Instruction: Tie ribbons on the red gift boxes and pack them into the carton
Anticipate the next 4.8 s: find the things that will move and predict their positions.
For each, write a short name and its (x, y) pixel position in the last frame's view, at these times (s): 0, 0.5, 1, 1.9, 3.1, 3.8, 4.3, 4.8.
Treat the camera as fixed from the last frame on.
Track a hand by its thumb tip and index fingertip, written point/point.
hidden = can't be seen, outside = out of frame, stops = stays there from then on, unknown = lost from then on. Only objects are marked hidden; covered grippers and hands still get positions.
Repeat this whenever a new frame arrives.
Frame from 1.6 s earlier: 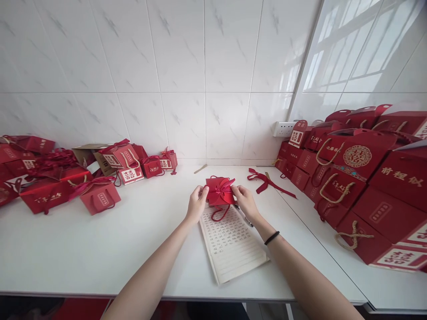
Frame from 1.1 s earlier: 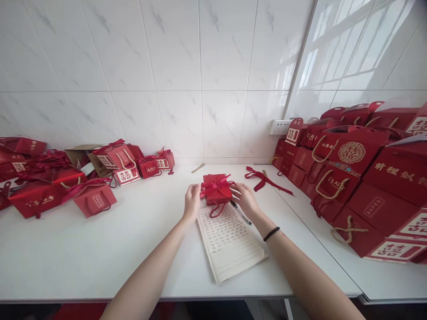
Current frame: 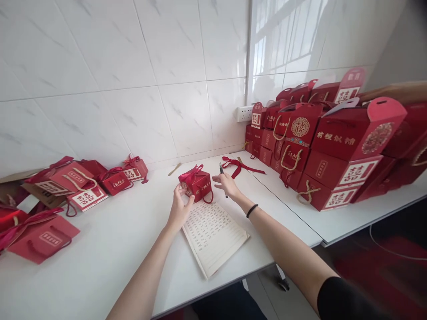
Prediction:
red gift box with ribbon bow: (196, 183) (198, 188) (203, 190) (178, 182) (193, 188) (191, 188) (191, 187) (195, 188)
black and clear pen: (223, 180) (217, 181) (222, 174) (219, 175) (223, 170) (214, 175) (216, 172) (221, 168)
left hand: (192, 195)/(182, 182) (189, 193)/(187, 179) (201, 201)/(196, 180) (165, 183)/(188, 179) (176, 187)/(192, 182) (175, 187)/(191, 183) (174, 187)/(189, 183) (179, 188)/(194, 185)
right hand: (218, 177)/(216, 178) (212, 173)/(215, 179) (219, 164)/(219, 173) (220, 167)/(221, 164) (219, 170)/(226, 170) (212, 176)/(223, 177) (213, 176)/(219, 175) (219, 169)/(224, 167)

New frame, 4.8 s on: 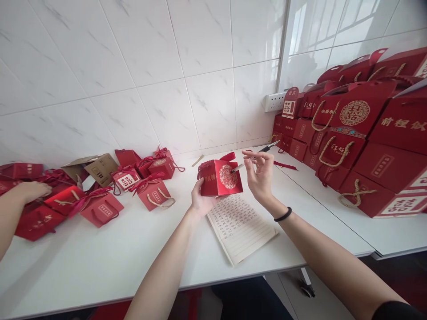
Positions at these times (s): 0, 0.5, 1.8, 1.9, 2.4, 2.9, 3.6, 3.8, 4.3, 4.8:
black and clear pen: (255, 156) (253, 156) (255, 156) (255, 157) (254, 157) (255, 156) (254, 154) (252, 161) (250, 170) (252, 170)
right hand: (247, 159)/(253, 158) (246, 160)/(251, 158) (246, 160)/(252, 156) (246, 160)/(251, 157) (248, 160)/(250, 157) (249, 160)/(245, 158) (246, 159)/(259, 155) (242, 161)/(248, 160) (238, 164)/(242, 170) (243, 158)/(242, 171)

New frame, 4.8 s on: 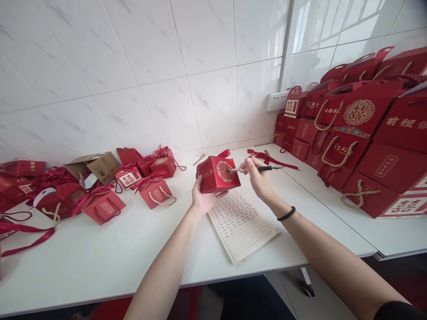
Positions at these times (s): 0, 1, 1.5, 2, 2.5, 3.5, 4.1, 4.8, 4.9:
right hand: (246, 157)/(245, 170) (247, 157)/(244, 174) (248, 156)/(244, 172) (250, 154)/(246, 171) (241, 161)/(241, 167) (244, 157)/(243, 172) (238, 163)/(242, 173) stops

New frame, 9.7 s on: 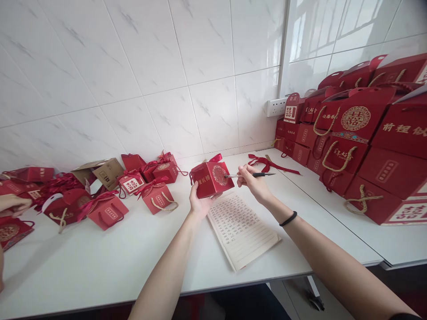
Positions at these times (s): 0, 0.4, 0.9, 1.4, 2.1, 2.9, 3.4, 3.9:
left hand: (197, 180)/(208, 176) (204, 182)/(211, 180) (200, 180)/(209, 177) (207, 183)/(215, 183) (204, 182)/(211, 180) (200, 181)/(208, 179) stops

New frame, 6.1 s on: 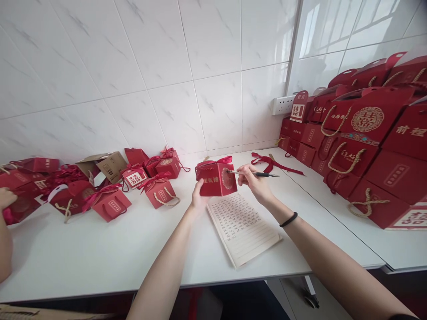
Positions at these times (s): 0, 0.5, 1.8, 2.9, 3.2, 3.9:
left hand: (201, 177)/(210, 177) (199, 176)/(209, 176) (200, 177)/(211, 178) (206, 178)/(214, 179) (198, 176)/(210, 175) (221, 196)/(207, 169)
right hand: (242, 167)/(238, 176) (240, 166)/(237, 178) (242, 167)/(239, 176) (234, 172)/(240, 180) (239, 166)/(242, 180) (234, 175)/(231, 169)

